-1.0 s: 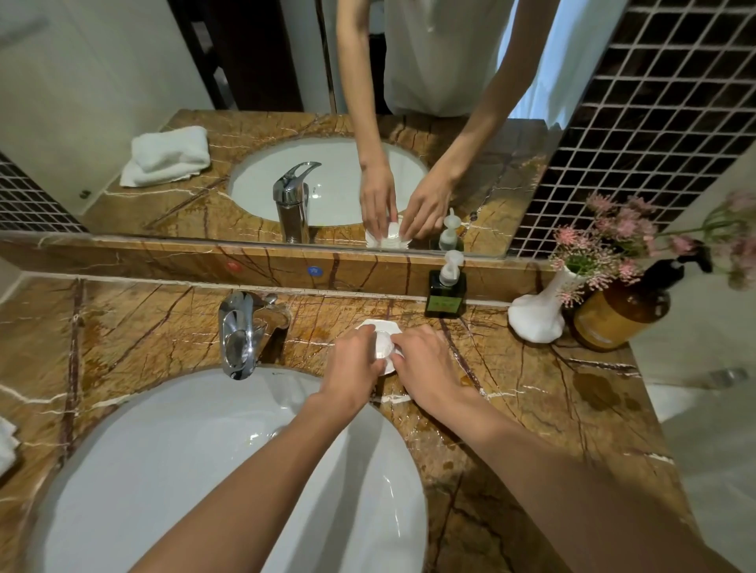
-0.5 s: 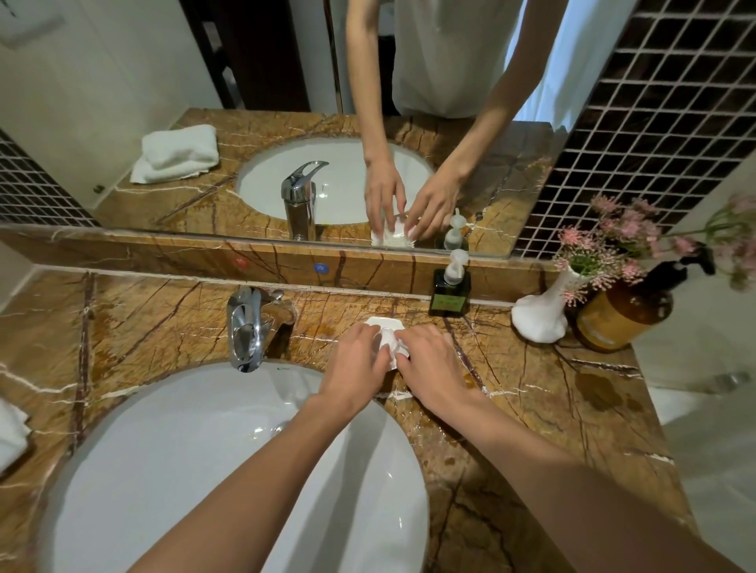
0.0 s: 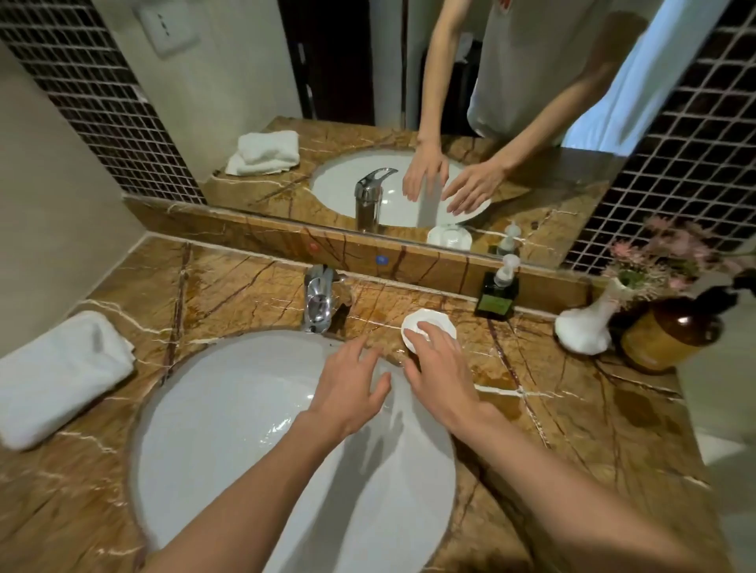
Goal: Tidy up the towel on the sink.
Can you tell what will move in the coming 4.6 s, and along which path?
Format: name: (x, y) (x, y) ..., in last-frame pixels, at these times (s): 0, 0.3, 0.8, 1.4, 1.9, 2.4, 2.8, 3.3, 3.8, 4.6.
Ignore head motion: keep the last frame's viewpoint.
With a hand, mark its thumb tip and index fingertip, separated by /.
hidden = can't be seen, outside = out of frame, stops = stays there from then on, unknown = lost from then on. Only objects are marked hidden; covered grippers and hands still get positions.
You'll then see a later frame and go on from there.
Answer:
folded white towel: (57, 378) (57, 378) (57, 378) (57, 378) (57, 378) (87, 377) (82, 386) (75, 384) (65, 383) (61, 374)
left hand: (388, 370)/(383, 339) (319, 411)/(310, 373) (124, 483)/(106, 436) outside outside (49, 370)/(27, 349) (35, 372)/(24, 370) (18, 369)/outside (45, 374)/(35, 347) (53, 405)/(43, 373)
right hand: (408, 358)/(406, 330) (350, 401)/(347, 363) (208, 465)/(210, 413) (94, 453)/(93, 412) (59, 373)/(68, 349) (82, 343)/(98, 333) (77, 341)/(79, 335) (63, 335)/(79, 320) (46, 352)/(48, 325) (64, 388)/(54, 348)

